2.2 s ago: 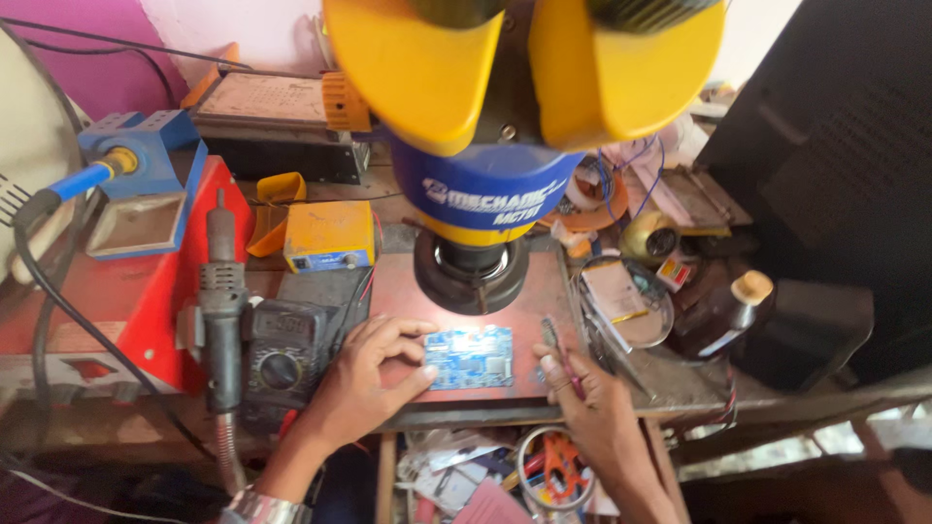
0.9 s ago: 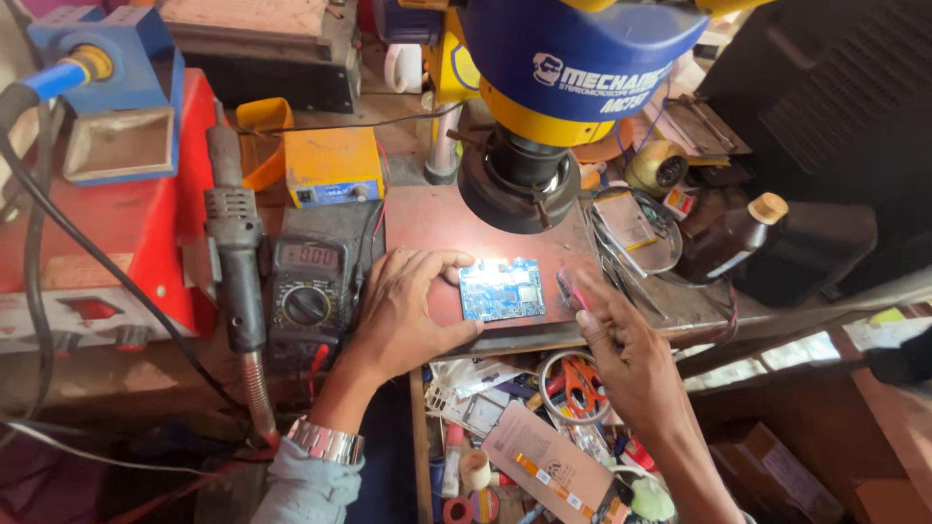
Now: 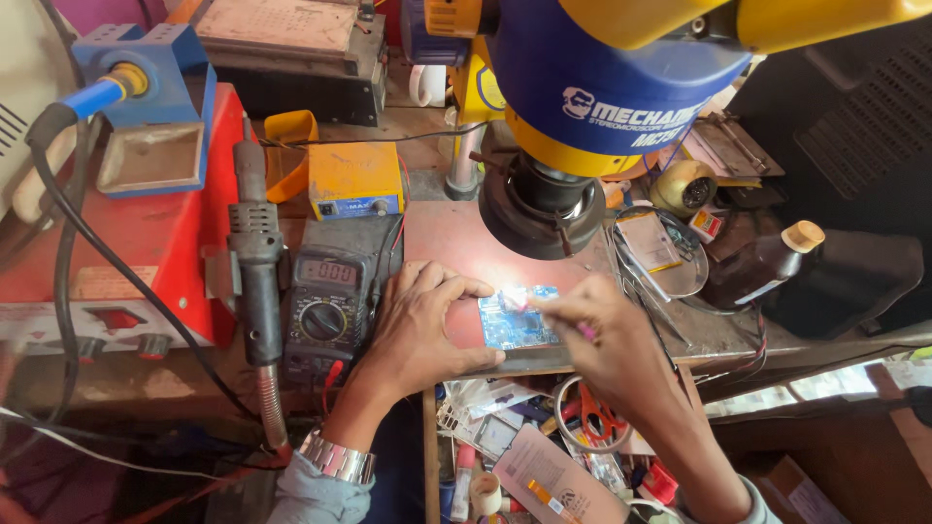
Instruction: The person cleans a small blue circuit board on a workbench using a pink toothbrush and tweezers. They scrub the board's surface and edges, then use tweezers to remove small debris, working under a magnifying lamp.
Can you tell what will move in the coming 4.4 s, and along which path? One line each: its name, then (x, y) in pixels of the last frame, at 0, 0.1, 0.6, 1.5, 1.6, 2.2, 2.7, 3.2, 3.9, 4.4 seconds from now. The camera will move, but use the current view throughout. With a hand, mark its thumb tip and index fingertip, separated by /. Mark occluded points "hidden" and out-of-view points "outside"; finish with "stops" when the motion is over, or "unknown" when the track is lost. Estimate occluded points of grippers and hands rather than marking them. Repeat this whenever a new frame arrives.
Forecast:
pink toothbrush: (585, 329) (583, 324) (563, 334) (626, 333) (594, 328) (620, 334) (645, 329) (627, 323) (591, 333) (657, 334)
left hand: (492, 359)/(485, 297) (491, 362)/(484, 297) (491, 359)/(481, 297) (491, 362)/(483, 299) (492, 348)/(484, 289) (489, 348)/(482, 290) (487, 349)/(480, 292) (486, 344)/(483, 290) (507, 340)/(496, 286) (504, 340)/(493, 287)
right hand: (547, 319)/(529, 303) (551, 319)/(532, 294) (538, 330)/(513, 307) (587, 330)/(566, 307) (573, 339)/(548, 311) (606, 338)/(578, 322) (589, 320)/(569, 305) (606, 312)/(590, 294) (565, 319)/(544, 306) (594, 323)/(578, 306)

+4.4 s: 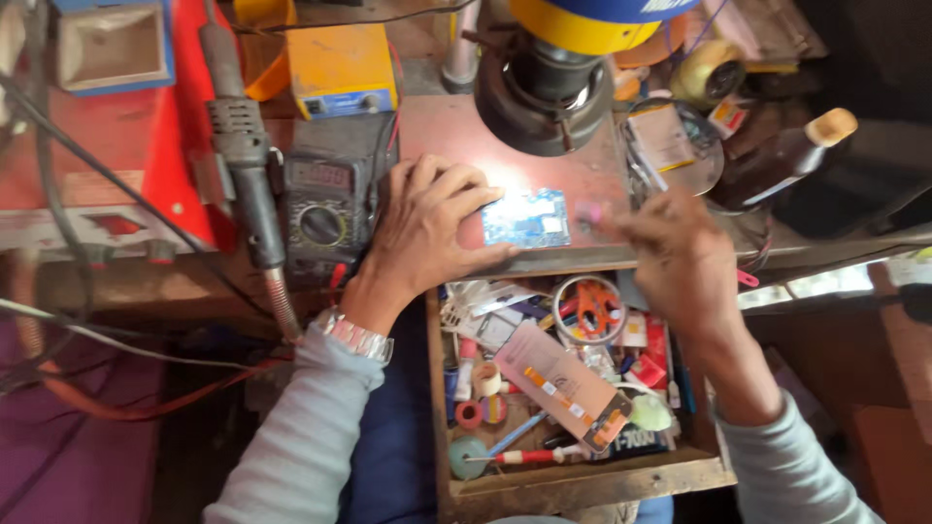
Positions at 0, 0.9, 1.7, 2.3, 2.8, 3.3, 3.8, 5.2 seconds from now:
pink toothbrush: (667, 246) (608, 236) (673, 215) (627, 192) (587, 249) (578, 231) (595, 240) (630, 230)
left hand: (505, 253)/(494, 196) (505, 256)/(493, 197) (506, 252)/(492, 193) (505, 254)/(491, 191) (506, 249)/(483, 156) (505, 255)/(488, 197) stops
right hand: (601, 236)/(584, 217) (580, 233)/(549, 213) (631, 201)/(605, 176) (598, 184)/(565, 167) (559, 248)/(526, 232) (567, 240)/(520, 230) (565, 248)/(528, 233) (597, 217)/(584, 202)

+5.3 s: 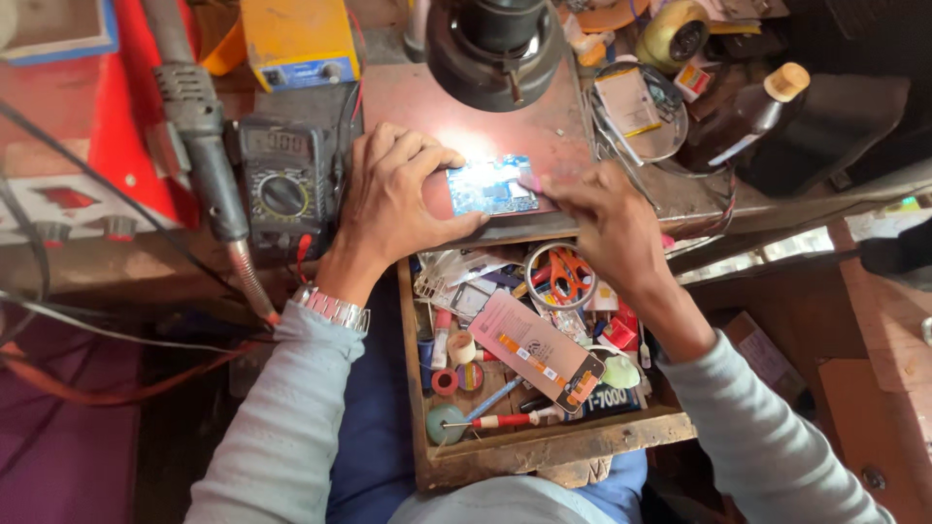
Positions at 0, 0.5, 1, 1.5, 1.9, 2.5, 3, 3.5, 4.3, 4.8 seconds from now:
pink toothbrush: (596, 213) (596, 212) (596, 223) (586, 235) (567, 249) (555, 253) (552, 212) (538, 175) (515, 155) (520, 156)
left hand: (476, 216)/(456, 169) (473, 216)/(455, 169) (477, 216)/(457, 169) (474, 217)/(454, 169) (464, 224)/(459, 165) (461, 227)/(452, 170) (467, 226)/(446, 170) (465, 227)/(452, 206) (468, 231)/(454, 215) (464, 225)/(447, 215)
right hand: (570, 206)/(550, 192) (554, 203)/(542, 180) (561, 211)/(547, 190) (562, 217)/(545, 192) (547, 228)/(533, 204) (531, 236)/(508, 201) (520, 201)/(496, 182) (506, 173)/(483, 155) (486, 168)/(461, 152) (486, 170)/(465, 154)

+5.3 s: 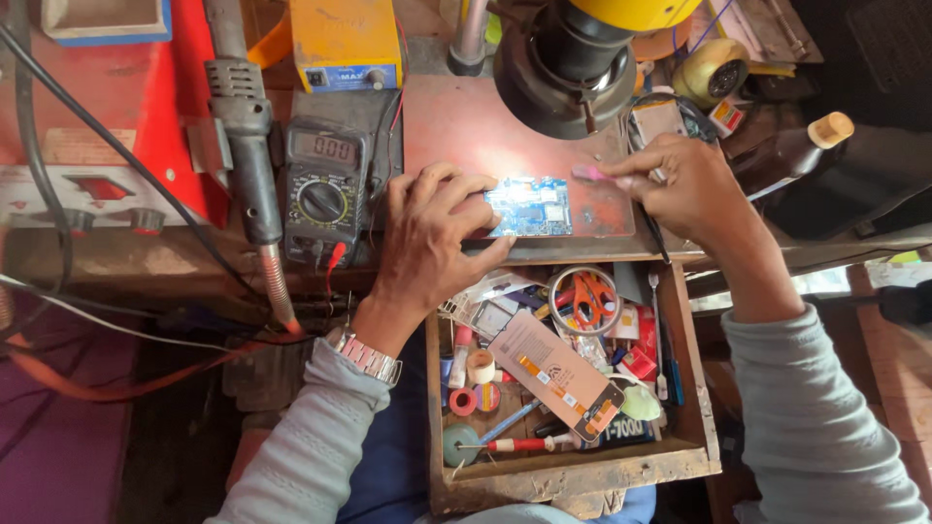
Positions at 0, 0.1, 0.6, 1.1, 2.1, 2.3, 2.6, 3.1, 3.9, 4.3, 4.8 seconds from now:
pink toothbrush: (663, 185) (642, 175) (640, 178) (613, 208) (608, 223) (630, 213) (633, 230) (613, 243) (627, 263) (594, 275) (589, 269)
left hand: (506, 244)/(485, 232) (507, 245)/(484, 235) (508, 246)/(489, 230) (513, 244)/(485, 231) (515, 240)/(494, 216) (515, 241)/(496, 216) (519, 242)/(497, 221) (520, 239)/(497, 217) (518, 244)/(510, 205) stops
right hand: (617, 186)/(603, 160) (604, 182)/(593, 157) (597, 189)/(579, 161) (580, 204)/(563, 185) (588, 217)/(548, 197) (593, 217)/(567, 198) (613, 228)/(575, 218) (591, 222)/(576, 195) (603, 256)/(589, 225) (567, 259)/(536, 231) (563, 250)/(534, 225)

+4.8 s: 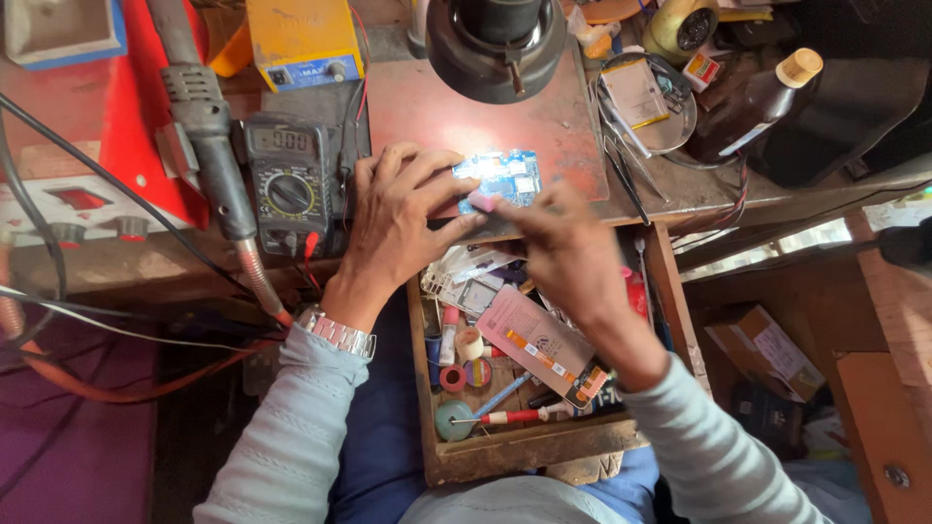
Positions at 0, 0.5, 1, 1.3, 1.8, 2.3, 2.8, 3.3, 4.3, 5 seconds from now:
pink toothbrush: (553, 240) (635, 186) (600, 193) (604, 199) (603, 203) (578, 181) (579, 185) (580, 173) (587, 203) (568, 204)
left hand: (479, 221)/(472, 188) (483, 225)/(465, 188) (479, 227)/(461, 135) (481, 226)/(456, 129) (481, 218)/(466, 119) (471, 223)/(466, 129) (468, 222)/(467, 134) (470, 202)/(461, 113) (467, 205)/(467, 136) (467, 214)/(450, 117)
right hand: (527, 224)/(494, 201) (607, 168)/(598, 132) (583, 188)/(587, 156) (587, 198)/(592, 167) (553, 204)/(571, 143) (529, 222)/(529, 151) (521, 214)/(522, 143) (524, 189)/(522, 126) (552, 191)/(539, 150) (537, 201)/(503, 180)

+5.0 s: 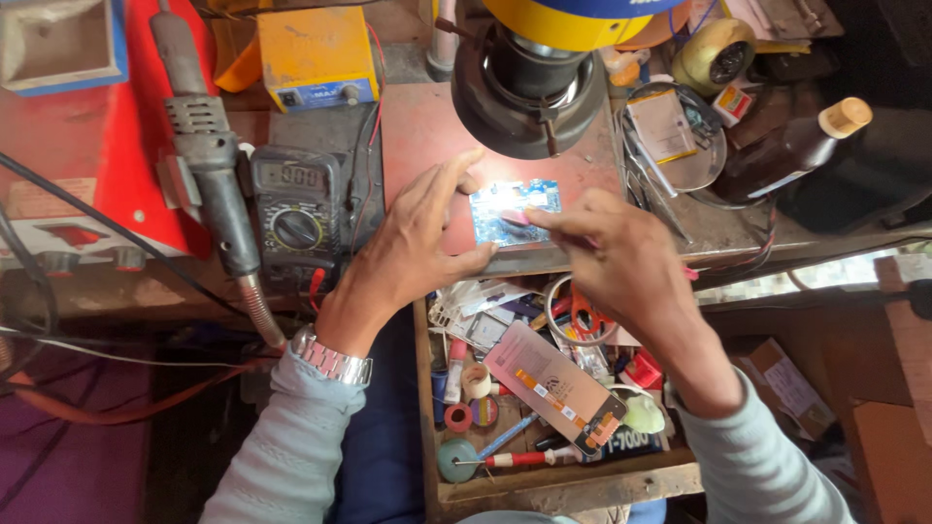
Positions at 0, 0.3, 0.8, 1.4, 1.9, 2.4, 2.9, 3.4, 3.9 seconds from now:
pink toothbrush: (597, 245) (575, 247) (575, 251) (611, 252) (638, 236) (622, 229) (626, 229) (628, 220) (644, 194)
left hand: (489, 249)/(477, 150) (490, 249)/(473, 138) (491, 252)/(480, 141) (490, 245)/(491, 190) (492, 249)/(494, 200) (531, 243)/(523, 188) (537, 243)/(525, 181) stops
right hand: (563, 240)/(529, 216) (538, 248)/(499, 234) (536, 262)/(506, 234) (573, 255)/(531, 236) (601, 237)/(570, 226) (589, 216)/(572, 193) (596, 208)/(573, 181) (587, 224)/(557, 210) (581, 214)/(573, 193)

